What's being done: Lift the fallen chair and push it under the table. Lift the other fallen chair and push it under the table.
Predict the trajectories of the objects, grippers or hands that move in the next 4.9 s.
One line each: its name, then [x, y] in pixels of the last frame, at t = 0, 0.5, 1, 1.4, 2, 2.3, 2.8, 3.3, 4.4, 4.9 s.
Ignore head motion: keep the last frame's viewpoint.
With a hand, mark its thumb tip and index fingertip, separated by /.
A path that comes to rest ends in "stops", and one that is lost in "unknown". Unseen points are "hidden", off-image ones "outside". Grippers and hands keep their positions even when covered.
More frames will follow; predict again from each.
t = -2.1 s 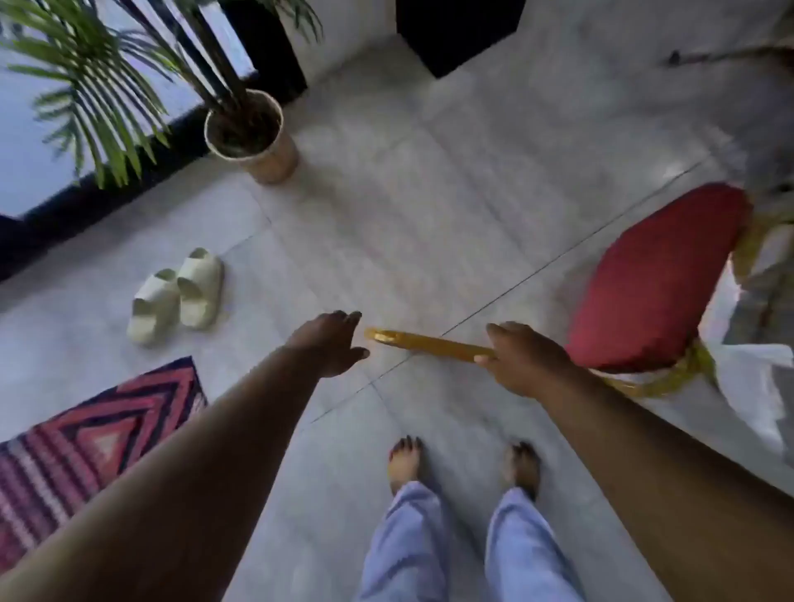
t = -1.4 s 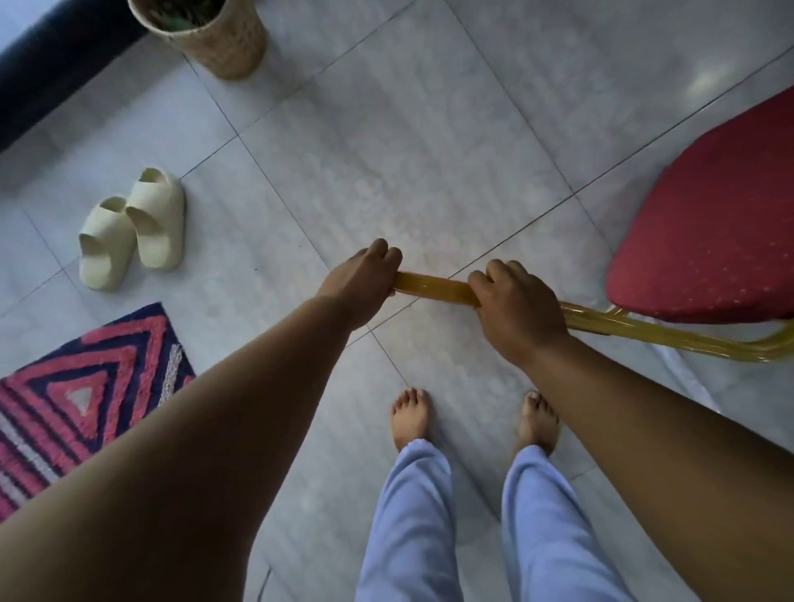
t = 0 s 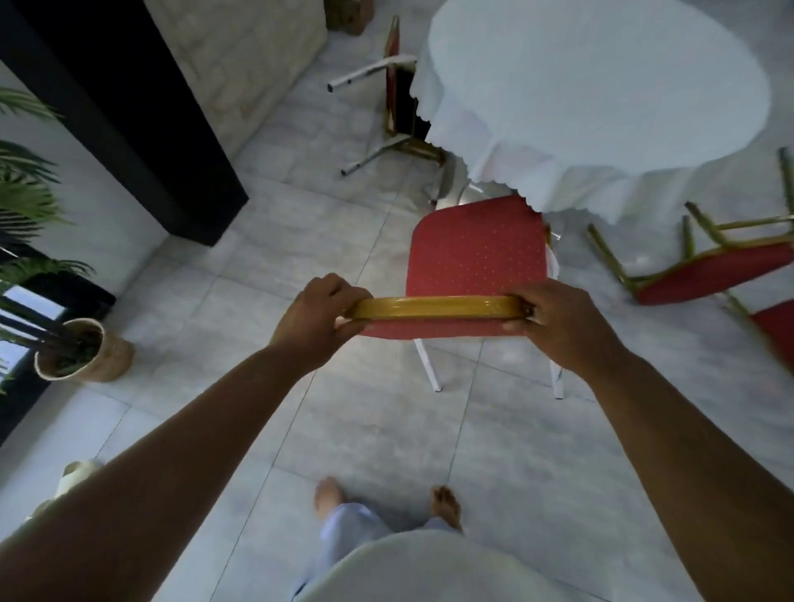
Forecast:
red chair with gold frame and white-wrapped legs: [471, 279] [508, 283] [508, 298] [507, 296] [514, 262] [516, 253] [518, 250] [494, 257] stops
left hand: [363, 327]/[369, 300] [492, 325]/[501, 302] [526, 341]/[540, 315] [558, 391]/[537, 304] [562, 286]/[551, 211] [561, 266]/[552, 192] [578, 233]/[560, 180] outside outside outside
right hand: [503, 326]/[504, 301] [641, 351]/[642, 326] [659, 381]/[663, 356] [609, 419]/[669, 352] [616, 317]/[664, 248] [620, 300]/[660, 230] [635, 279]/[672, 215] outside outside outside

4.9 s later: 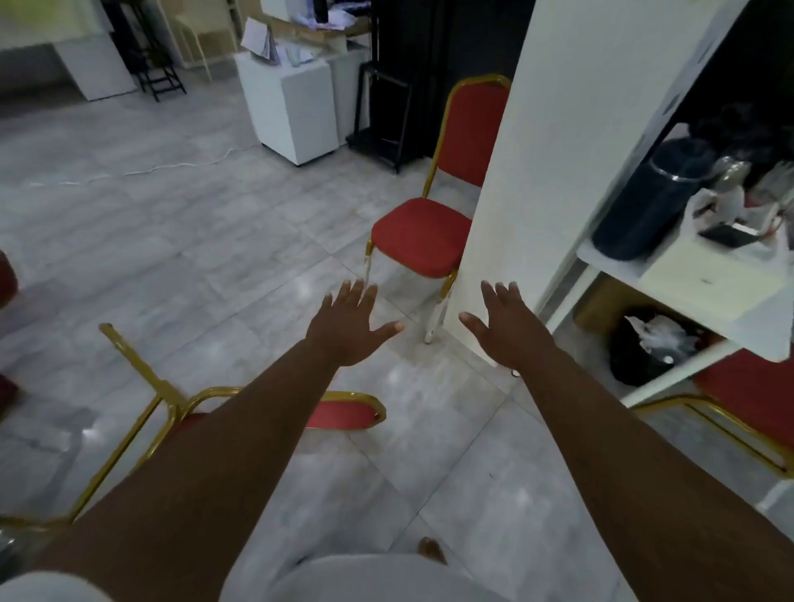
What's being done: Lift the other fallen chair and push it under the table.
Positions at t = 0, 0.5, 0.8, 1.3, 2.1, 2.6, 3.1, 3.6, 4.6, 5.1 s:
red chair with gold frame: [198, 420] [198, 420] [198, 420] [198, 420] [198, 420] [198, 420] [225, 427] [224, 429] [158, 388] [108, 362]
left hand: [399, 324]/[371, 282] [380, 224]/[352, 207] [349, 182]/[322, 173] [271, 176]/[234, 182] [190, 298]/[164, 347] [326, 358]/[345, 396] [361, 384]/[367, 413] [364, 396]/[364, 401] [273, 313]/[269, 318] [209, 270]/[203, 285]
right hand: [465, 313]/[489, 282] [426, 201]/[440, 192] [391, 159]/[400, 145] [294, 141]/[288, 128] [139, 264]/[98, 268] [255, 370]/[226, 398] [326, 385]/[320, 407] [320, 391]/[325, 399] [255, 312]/[249, 319] [149, 251]/[134, 256]

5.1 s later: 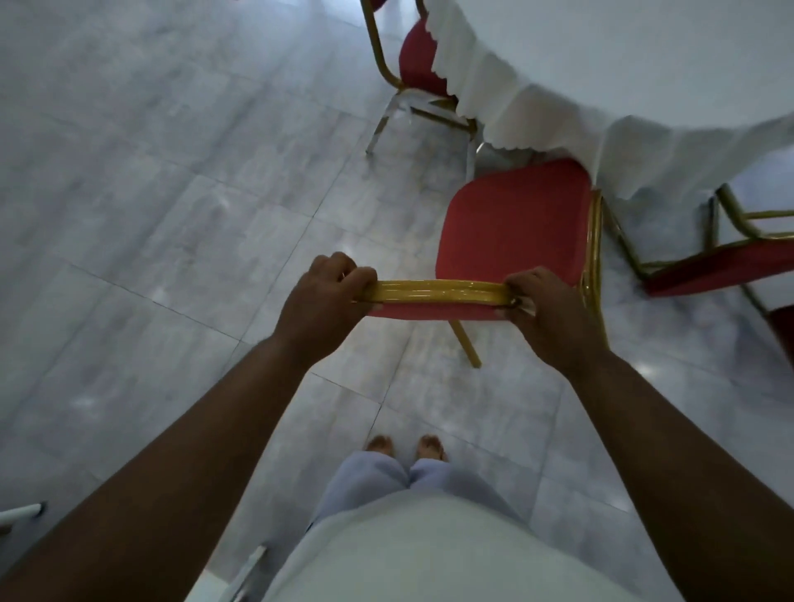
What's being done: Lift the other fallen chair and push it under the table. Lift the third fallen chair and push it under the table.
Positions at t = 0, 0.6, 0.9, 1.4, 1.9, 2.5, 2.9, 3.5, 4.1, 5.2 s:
red chair with gold frame: [502, 261] [568, 275] [586, 281] [563, 280] [556, 279] [560, 245] [563, 226] [552, 223] [588, 225] [588, 225]
left hand: [373, 303]/[368, 282] [533, 336]/[524, 297] [563, 322]/[570, 302] [557, 313]/[561, 294] [595, 371]/[580, 277] [612, 299]/[594, 207] [610, 262]/[605, 168] [585, 251]/[588, 158] [714, 211]/[688, 131] outside
right hand: [505, 315]/[504, 289] [688, 349]/[685, 319] [783, 380]/[784, 350] [744, 373]/[747, 349] [690, 404]/[766, 342] [688, 334]/[768, 263] [693, 290]/[773, 215] [672, 272]/[755, 201] [778, 267]/outside outside

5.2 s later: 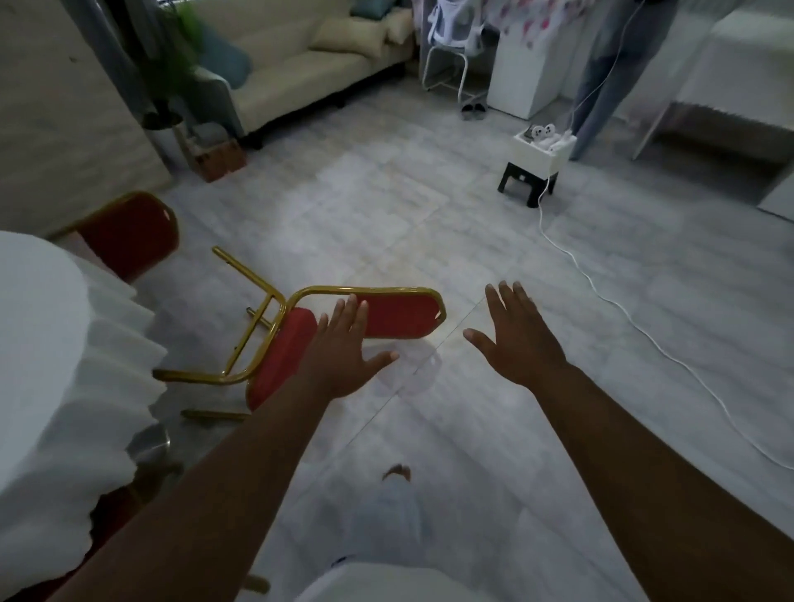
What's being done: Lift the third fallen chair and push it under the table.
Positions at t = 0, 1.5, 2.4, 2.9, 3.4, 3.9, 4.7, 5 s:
red chair with gold frame: [292, 341] [292, 341] [292, 341] [292, 341] [292, 341] [311, 330] [307, 320] [288, 297]
left hand: [396, 351]/[361, 299] [426, 107]/[396, 106] [356, 112]/[331, 143] [392, 167]/[388, 209] [422, 233]/[435, 261] [425, 282]/[428, 296] [417, 266]/[420, 270] [401, 223]/[404, 235]
right hand: [468, 330]/[493, 286] [452, 85]/[451, 67] [332, 80]/[307, 75] [341, 151]/[309, 158] [393, 233]/[375, 257] [397, 281]/[396, 292] [403, 266]/[403, 270] [371, 226]/[371, 229]

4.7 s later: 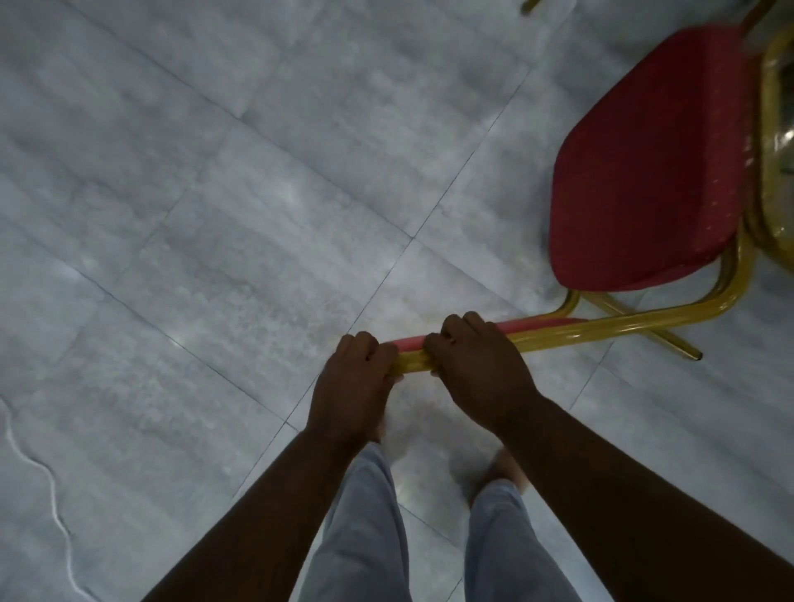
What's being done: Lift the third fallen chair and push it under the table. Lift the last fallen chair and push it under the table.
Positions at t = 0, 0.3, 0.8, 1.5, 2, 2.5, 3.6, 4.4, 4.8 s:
red chair with gold frame: [620, 254] [756, 219] outside outside outside outside outside outside outside
left hand: [398, 383]/[389, 363] [489, 386]/[457, 325] unknown
right hand: [436, 367]/[436, 350] [616, 378]/[618, 348] unknown

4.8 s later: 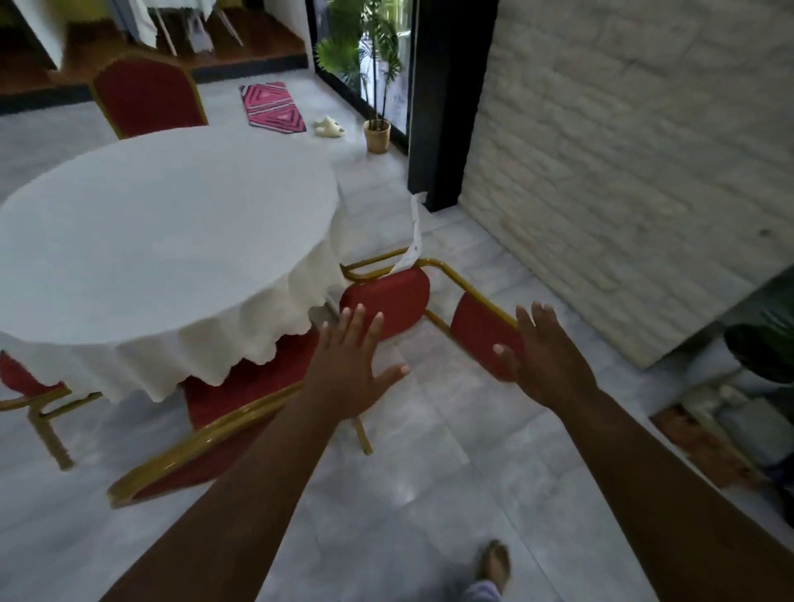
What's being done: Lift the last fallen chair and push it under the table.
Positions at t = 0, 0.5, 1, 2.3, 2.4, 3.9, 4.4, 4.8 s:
red chair with gold frame and white-wrapped legs: [422, 304] [422, 304] [422, 304] [422, 304] [422, 304] [424, 291] [424, 292] [420, 280]
left hand: [406, 363]/[378, 309] [614, 304]/[568, 274] [651, 219]/[618, 198] [531, 130]/[491, 138] [515, 128]/[475, 139] [521, 323]/[516, 342] [530, 338]/[528, 341] [531, 315]/[529, 318]
right hand: [494, 343]/[524, 315] [686, 302]/[709, 280] [721, 222]/[738, 209] [549, 107]/[542, 93] [530, 104]/[521, 91] [495, 303]/[486, 313] [495, 307]/[492, 311] [490, 287]/[489, 291]

